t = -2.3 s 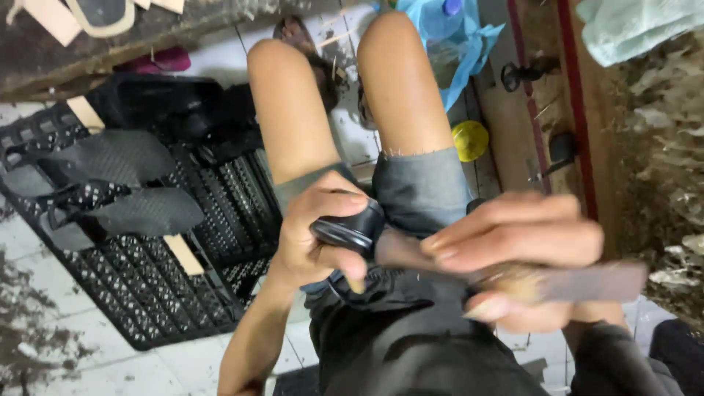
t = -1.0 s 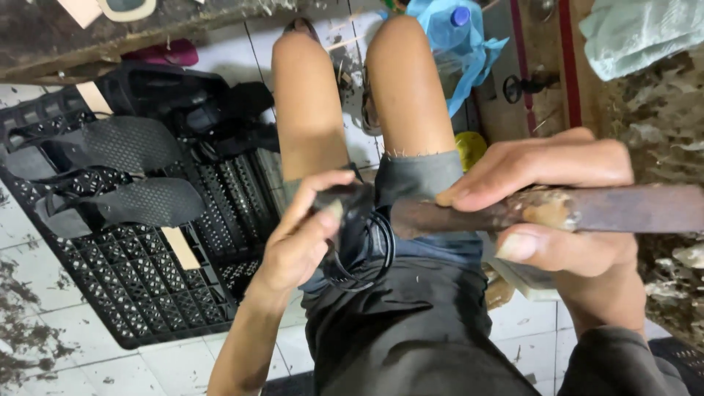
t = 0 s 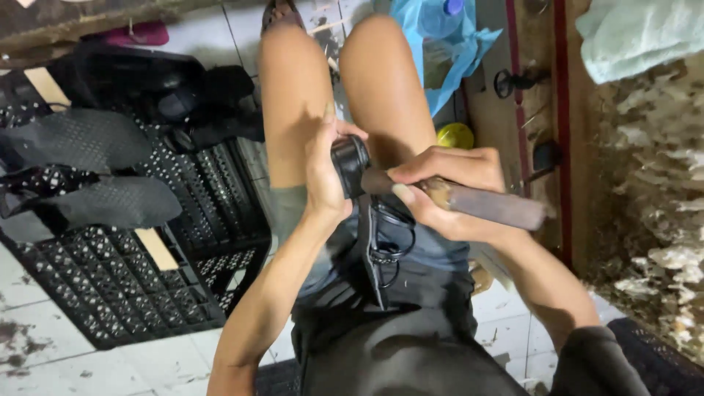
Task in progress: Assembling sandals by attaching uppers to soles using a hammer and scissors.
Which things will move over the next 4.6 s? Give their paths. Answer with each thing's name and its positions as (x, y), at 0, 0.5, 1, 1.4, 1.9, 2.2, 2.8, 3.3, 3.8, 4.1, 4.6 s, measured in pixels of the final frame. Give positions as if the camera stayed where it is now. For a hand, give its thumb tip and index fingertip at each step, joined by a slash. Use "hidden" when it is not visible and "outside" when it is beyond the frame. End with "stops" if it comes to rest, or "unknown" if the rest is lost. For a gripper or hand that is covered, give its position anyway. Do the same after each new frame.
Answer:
black strappy heeled sandal: (368, 220) (369, 204) (371, 208) (365, 204) (362, 207) (362, 205) (359, 205) (359, 202) (366, 211) (364, 208) (364, 204)
rusty metal cobbler's hammer: (449, 196) (436, 184) (457, 197) (440, 196) (462, 207) (467, 226) (441, 204) (445, 217) (446, 227) (437, 235) (439, 214)
left hand: (330, 114)/(364, 137) (335, 97)/(367, 121) (373, 202)/(354, 120) (371, 197)/(357, 125) (366, 207)/(351, 121) (367, 208)/(352, 121) (365, 204)/(356, 126) (368, 229)/(349, 119) (369, 244)/(348, 145) (376, 240)/(353, 143) (374, 236)/(354, 145)
right hand: (397, 184)/(393, 181) (399, 174)/(394, 169) (420, 196)/(417, 181) (403, 191)/(396, 182) (427, 206)/(424, 192) (433, 226)/(429, 211) (400, 199)/(396, 191) (412, 219)/(408, 206) (410, 231)/(408, 218) (402, 231)/(398, 223) (405, 210)/(404, 203)

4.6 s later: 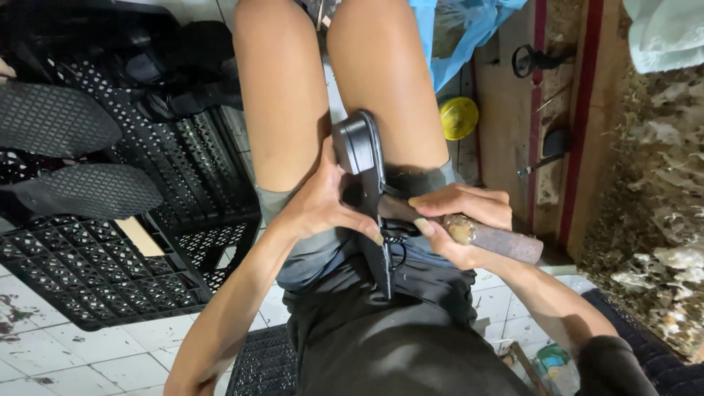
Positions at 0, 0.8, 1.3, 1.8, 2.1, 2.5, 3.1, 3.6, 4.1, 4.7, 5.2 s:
black strappy heeled sandal: (372, 204) (334, 263) (353, 245) (369, 224) (373, 216) (375, 212) (383, 216) (381, 206) (375, 195) (377, 198) (379, 203)
rusty metal cobbler's hammer: (460, 228) (437, 275) (445, 275) (428, 269) (474, 230) (457, 217) (473, 228) (476, 226) (464, 208) (469, 221) (478, 223)
left hand: (382, 240)/(362, 134) (359, 198)/(367, 198) (260, 174)/(279, 141) (375, 229)/(322, 130) (378, 230)/(331, 124) (387, 227)/(348, 107) (375, 271)/(340, 118) (382, 231)/(338, 115) (378, 214)/(340, 102) (380, 218)/(341, 105) (382, 233)/(343, 108)
right hand: (422, 220)/(421, 212) (390, 273)/(398, 246) (403, 275)/(406, 258) (381, 264)/(392, 246) (430, 242)/(431, 218) (405, 236)/(403, 219) (430, 239)/(431, 215) (435, 234)/(434, 212) (421, 219)/(418, 202) (436, 223)/(427, 209) (446, 226)/(437, 209)

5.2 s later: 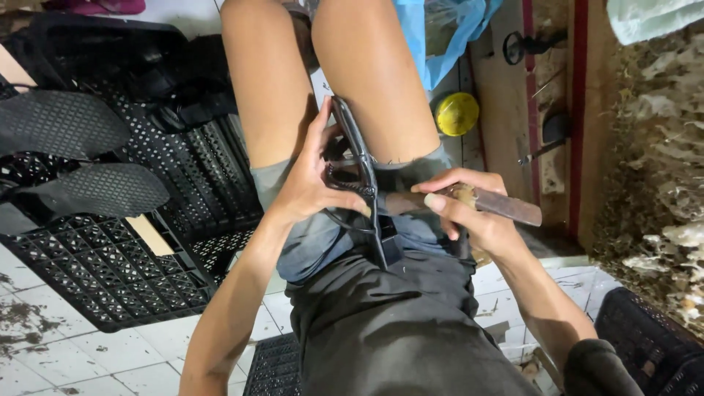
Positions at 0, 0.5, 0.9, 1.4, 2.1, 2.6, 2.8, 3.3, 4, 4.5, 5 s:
black strappy heeled sandal: (365, 185) (364, 182) (366, 182) (364, 183) (360, 167) (360, 167) (360, 167) (360, 167) (360, 167) (360, 167) (370, 187)
rusty metal cobbler's hammer: (462, 198) (448, 190) (461, 185) (451, 166) outside outside outside stops
left hand: (369, 213)/(326, 96) (367, 200)/(328, 97) (365, 194)/(326, 100) (362, 175)/(326, 101) outside outside outside outside/(112, 16) outside/(112, 5) outside (366, 136)/(339, 87)
right hand: (429, 201)/(421, 187) (409, 191)/(402, 182) (421, 193)/(416, 179) (407, 168)/(401, 156) outside outside outside outside outside (274, 20)/outside (378, 172)/(383, 140)

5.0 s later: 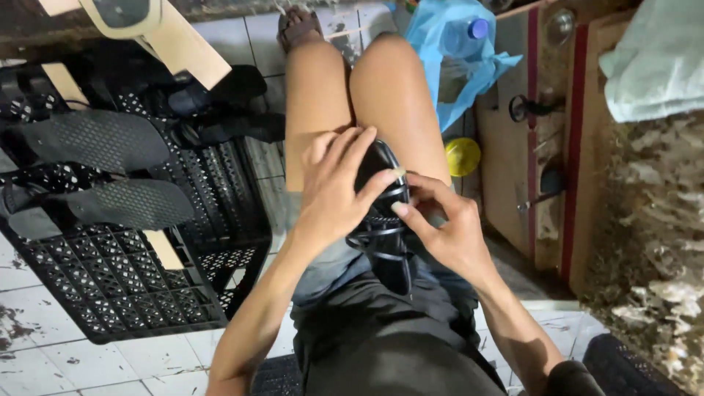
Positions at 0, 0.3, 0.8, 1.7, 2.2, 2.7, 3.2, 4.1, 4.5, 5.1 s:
black strappy heeled sandal: (385, 218) (379, 240) (372, 218) (409, 196) (409, 196) (413, 209) (376, 197) (383, 210) (391, 206) (397, 187)
left hand: (393, 174)/(373, 130) (386, 221)/(375, 175) (338, 174)/(326, 172) (392, 203)/(373, 198) (394, 202)/(375, 196) (397, 254)/(390, 187) (378, 226)/(363, 191) (381, 253)/(367, 209) (388, 262)/(349, 192) (356, 245)/(316, 217)
right hand: (398, 207)/(406, 178) (393, 259)/(401, 229) (424, 261)/(429, 235) (430, 199)/(447, 195) (428, 199)/(450, 196) (415, 228)/(414, 224) (380, 255)/(404, 231) (386, 254)/(402, 239) (395, 240)/(411, 245) (416, 216)/(418, 224)

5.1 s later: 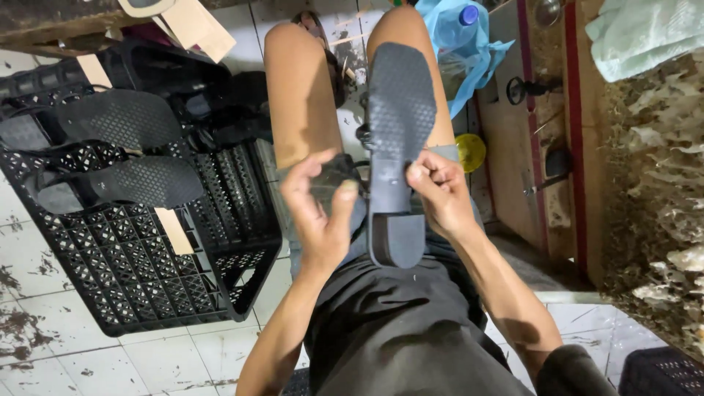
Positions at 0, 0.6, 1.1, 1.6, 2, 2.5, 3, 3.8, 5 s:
black strappy heeled sandal: (396, 154) (405, 146) (413, 155) (413, 175) (417, 184) (387, 211) (377, 239) (365, 218) (370, 185)
left hand: (350, 184)/(312, 157) (371, 221)/(383, 175) (374, 232)/(384, 187) (377, 240)/(388, 203) (382, 261)/(390, 224) (339, 234)/(285, 182) (367, 251)/(304, 131) (373, 241)/(293, 132) (377, 192)/(345, 115)
right hand: (411, 168)/(415, 179) (410, 167)/(405, 144) (440, 159)/(426, 153) (440, 172)/(452, 144) (451, 186)/(459, 157) (408, 219)/(421, 194) (390, 272)/(386, 216) (393, 256)/(386, 214) unknown

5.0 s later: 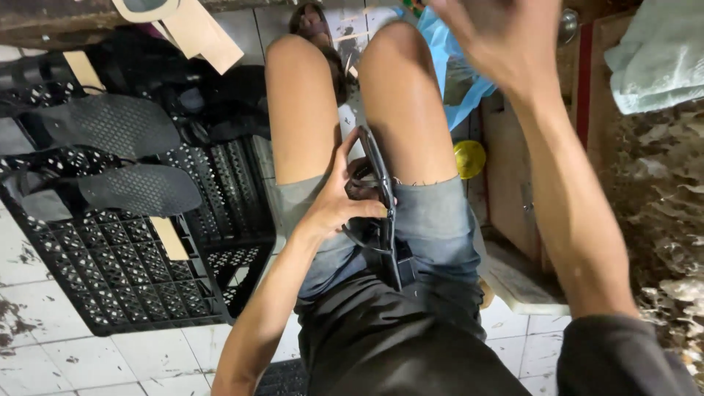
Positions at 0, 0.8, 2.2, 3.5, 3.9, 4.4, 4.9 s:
black strappy heeled sandal: (380, 207) (383, 206) (379, 241) (352, 177) (383, 176) (393, 177) (384, 144)
rusty metal cobbler's hammer: hidden (459, 189) hidden outside stops
left hand: (387, 216)/(355, 130) (390, 218)/(367, 128) (359, 256)/(371, 232) (366, 187)/(348, 167) (380, 214)/(378, 170) (373, 167)/(371, 147) (362, 146)/(350, 122)

